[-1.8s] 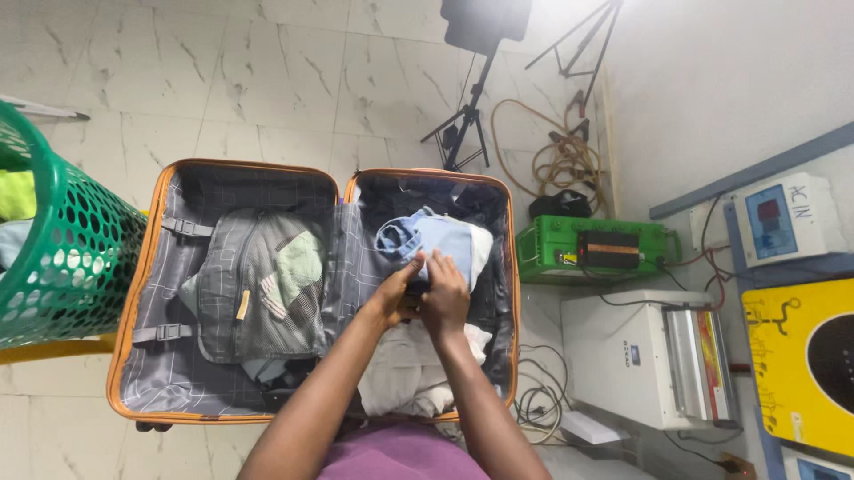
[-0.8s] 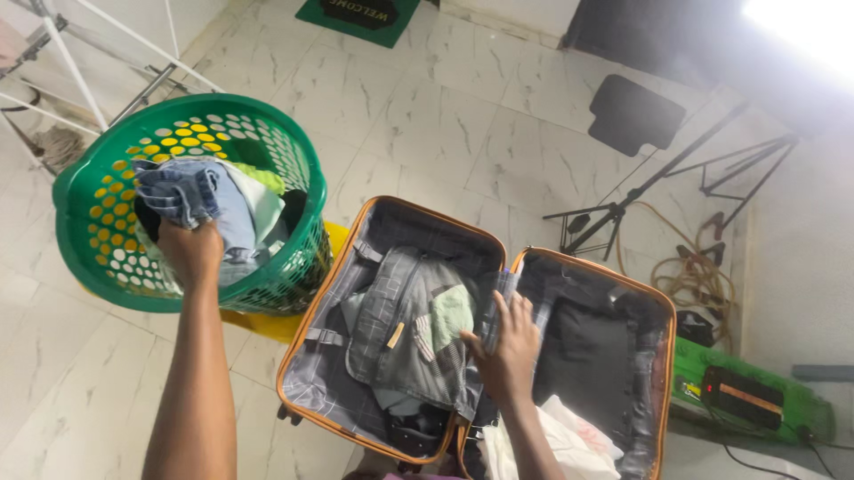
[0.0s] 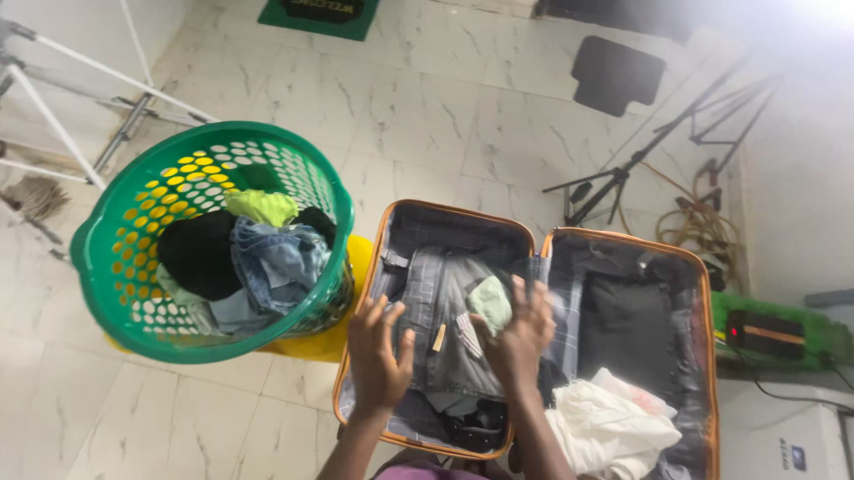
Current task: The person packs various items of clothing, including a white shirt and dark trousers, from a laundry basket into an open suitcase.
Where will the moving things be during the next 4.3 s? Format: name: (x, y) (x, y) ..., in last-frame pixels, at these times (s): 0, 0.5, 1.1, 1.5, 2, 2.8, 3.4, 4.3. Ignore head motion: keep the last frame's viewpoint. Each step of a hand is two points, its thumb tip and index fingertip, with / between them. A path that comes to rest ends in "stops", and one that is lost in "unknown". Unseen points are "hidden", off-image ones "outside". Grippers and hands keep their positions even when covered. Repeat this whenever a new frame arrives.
cream-white garment: (607, 429) (601, 437) (455, 293) (189, 181) (230, 239) (268, 241) stops
white shirt with pink print: (638, 396) (638, 396) (638, 396) (638, 396) (638, 396) (633, 423) (419, 222) (207, 234)
left hand: (408, 333)/(397, 307) (568, 416)/(567, 378) (435, 313)/(427, 277) (202, 228)/(162, 195) (290, 314)/(274, 273) (545, 368)/(536, 300) (409, 261)/(394, 246) (260, 225)/(210, 191)
right hand: (474, 320)/(520, 284) (636, 435)/(657, 417) (488, 366)/(548, 256) (242, 270)/(263, 209) (277, 275)/(287, 243) (627, 397)/(641, 390) (376, 295)/(422, 231) (255, 274)/(266, 249)

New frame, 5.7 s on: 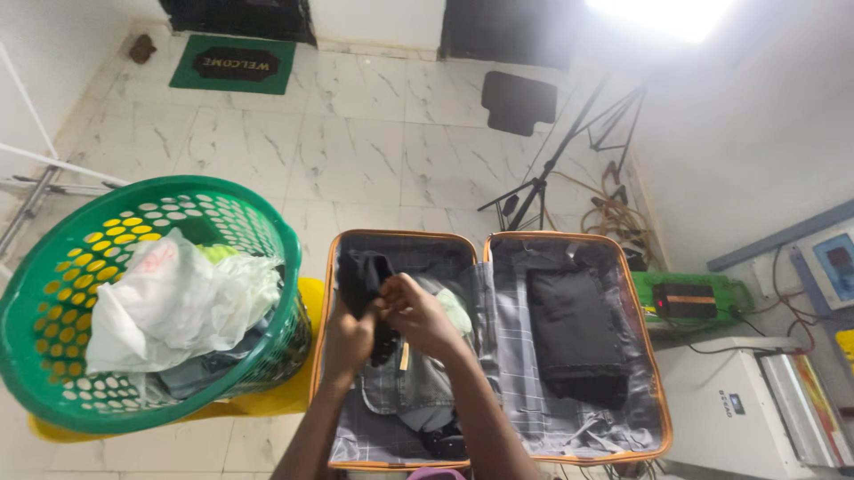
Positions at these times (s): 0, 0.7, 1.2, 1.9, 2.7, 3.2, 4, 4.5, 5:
small black garment: (363, 293) (191, 314) (215, 325) (215, 325) hidden hidden hidden hidden hidden
folded black trousers: (576, 331) (576, 331) (573, 318) (578, 307) (113, 263) (133, 297) (153, 307) stops
folded pale blue jeans: hidden hidden hidden hidden hidden (341, 349) (419, 390) (425, 391) (411, 397)
grey suitcase divider flap: (424, 360) (424, 360) (424, 360) (424, 360) (424, 360) (424, 360) (417, 312) (420, 316) (409, 320)
left hand: (378, 301)/(366, 286) (240, 331)/(204, 295) (423, 332)/(419, 299) (476, 366)/(471, 335) (106, 295)/(91, 270) (173, 309)/(96, 286) (406, 392)/(394, 403) (397, 366)/(399, 373) (372, 385)/(388, 380)
right hand: (379, 314)/(382, 295) (274, 302)/(281, 270) (581, 334)/(613, 385) (593, 337)/(583, 336) (223, 322)/(241, 328) (392, 389)/(383, 346) (437, 334)/(427, 319) (437, 338)/(421, 322) (425, 356)/(435, 331)

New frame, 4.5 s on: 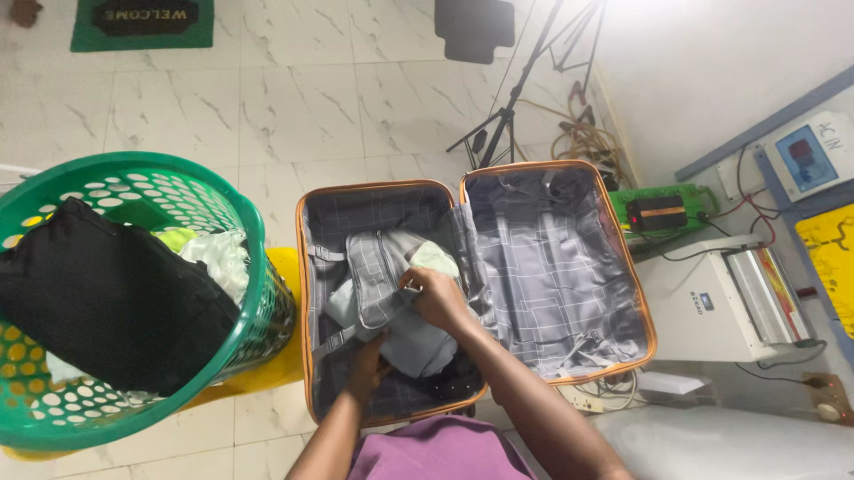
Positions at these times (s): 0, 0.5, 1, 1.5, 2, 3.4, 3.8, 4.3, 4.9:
folded pale blue jeans: (414, 347) (401, 355) (355, 380) (101, 289) (99, 278) stops
black polka-dot shorts: (456, 376) (456, 376) (440, 365) (426, 356) (346, 383) (131, 348) stops
grey suitcase divider flap: (400, 276) (389, 282) (402, 281) (402, 281) (402, 281) (394, 291) (403, 297) stops
left hand: (383, 326)/(386, 333) (360, 348)/(376, 342) (281, 382)/(316, 381) (79, 321)/(79, 313) (260, 355)/(234, 307) (305, 327)/(315, 308) (344, 344)/(348, 342) (338, 341)/(338, 338) (336, 338)/(335, 347)
right hand: (419, 296)/(402, 282) (410, 316)/(417, 289) (446, 412)/(450, 410) (420, 337)/(426, 339) (369, 381)/(354, 365) (332, 348)/(329, 335) (349, 347)/(341, 341) (346, 340)/(345, 327) (345, 335)/(341, 331)

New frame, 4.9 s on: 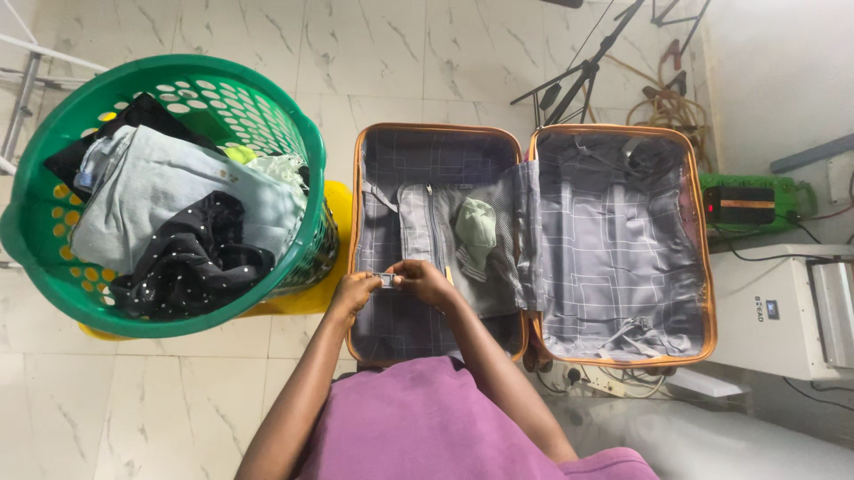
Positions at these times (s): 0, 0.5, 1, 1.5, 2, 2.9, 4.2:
black polka-dot shorts: (194, 260) (194, 260) (194, 260) (194, 260) (194, 260) (194, 260) (238, 237)
grey suitcase divider flap: (458, 249) (461, 246) (462, 234) (464, 244) (461, 240) (549, 219) (473, 274)
left hand: (380, 280)/(378, 288) (380, 282)/(381, 281) (387, 234)/(385, 215) (380, 192)/(384, 184) (372, 182)/(376, 173) (497, 315)/(495, 319) (198, 235)/(185, 197)
right hand: (391, 279)/(387, 274) (393, 280)/(391, 274) (451, 294)/(447, 283) (409, 206)/(408, 182) (378, 186)/(385, 189) (670, 127)/(644, 132) (292, 175)/(281, 169)

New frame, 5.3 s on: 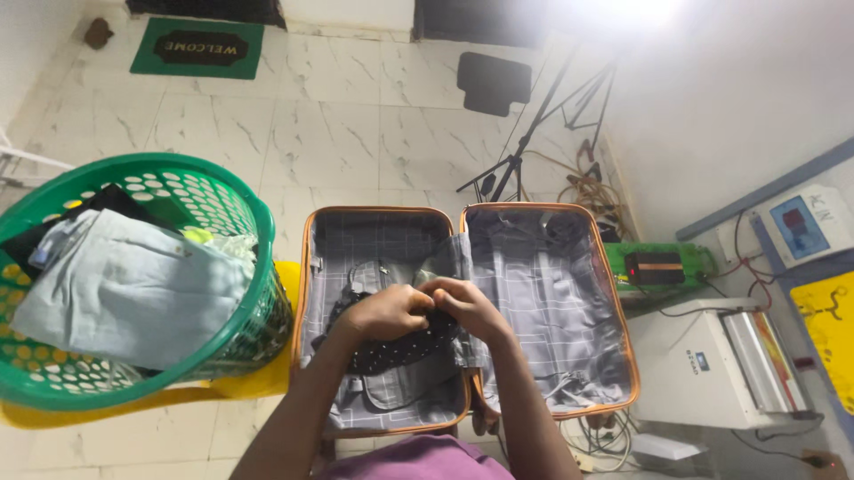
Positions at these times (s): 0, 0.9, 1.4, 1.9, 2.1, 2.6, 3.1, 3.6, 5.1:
black polka-dot shorts: (394, 347) (416, 310) (461, 290) (511, 290) (514, 289) (553, 248) (555, 267) (589, 275) (389, 312)
left hand: (426, 322)/(434, 312) (401, 274)/(400, 270) (420, 243)/(434, 240) (502, 249)/(487, 254) (499, 247)/(495, 240) (511, 203)/(515, 206) (548, 208)/(535, 202) (543, 243)/(537, 230) (351, 263)/(362, 255)
right hand: (430, 294)/(425, 287) (486, 290)/(498, 289) (525, 266)/(530, 265) (582, 249)/(586, 252) (594, 267)/(601, 261) (643, 241)/(650, 239) (653, 253)/(660, 247) (651, 288)/(661, 283) (417, 291)/(420, 260)

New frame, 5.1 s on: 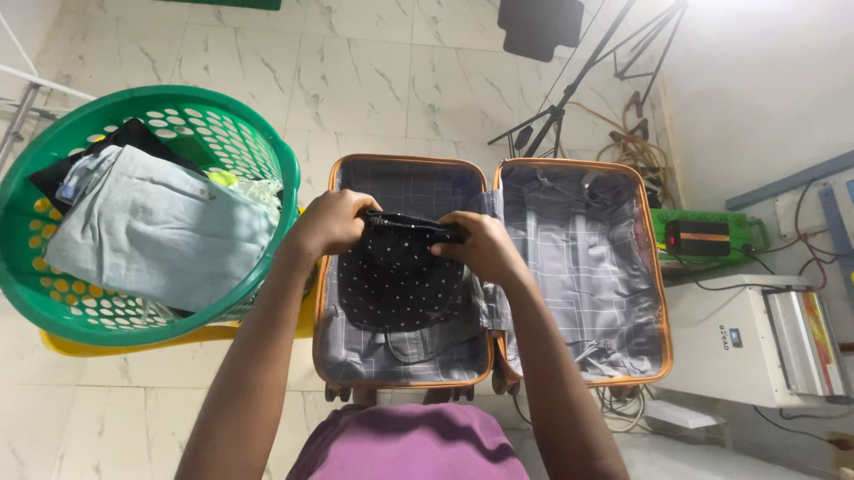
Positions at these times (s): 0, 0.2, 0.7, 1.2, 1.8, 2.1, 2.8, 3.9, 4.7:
black polka-dot shorts: (404, 273) (412, 235) (395, 257) (392, 264) (392, 263) (387, 268) (368, 259) (363, 276) (383, 310)
left hand: (366, 222)/(377, 214) (352, 182)/(367, 170) (357, 301)/(365, 297) (358, 293)/(363, 283) (388, 281)/(383, 263) (396, 281)/(382, 264) (359, 270)/(364, 289) (365, 271)/(358, 287) (399, 305)/(398, 291)
right hand: (433, 254)/(438, 222) (437, 208)/(445, 181) (430, 307)/(421, 296) (434, 290)/(425, 285) (421, 258)/(439, 228) (415, 269)/(427, 262) (372, 276)/(379, 259) (368, 287)/(370, 263) (397, 312)/(375, 255)

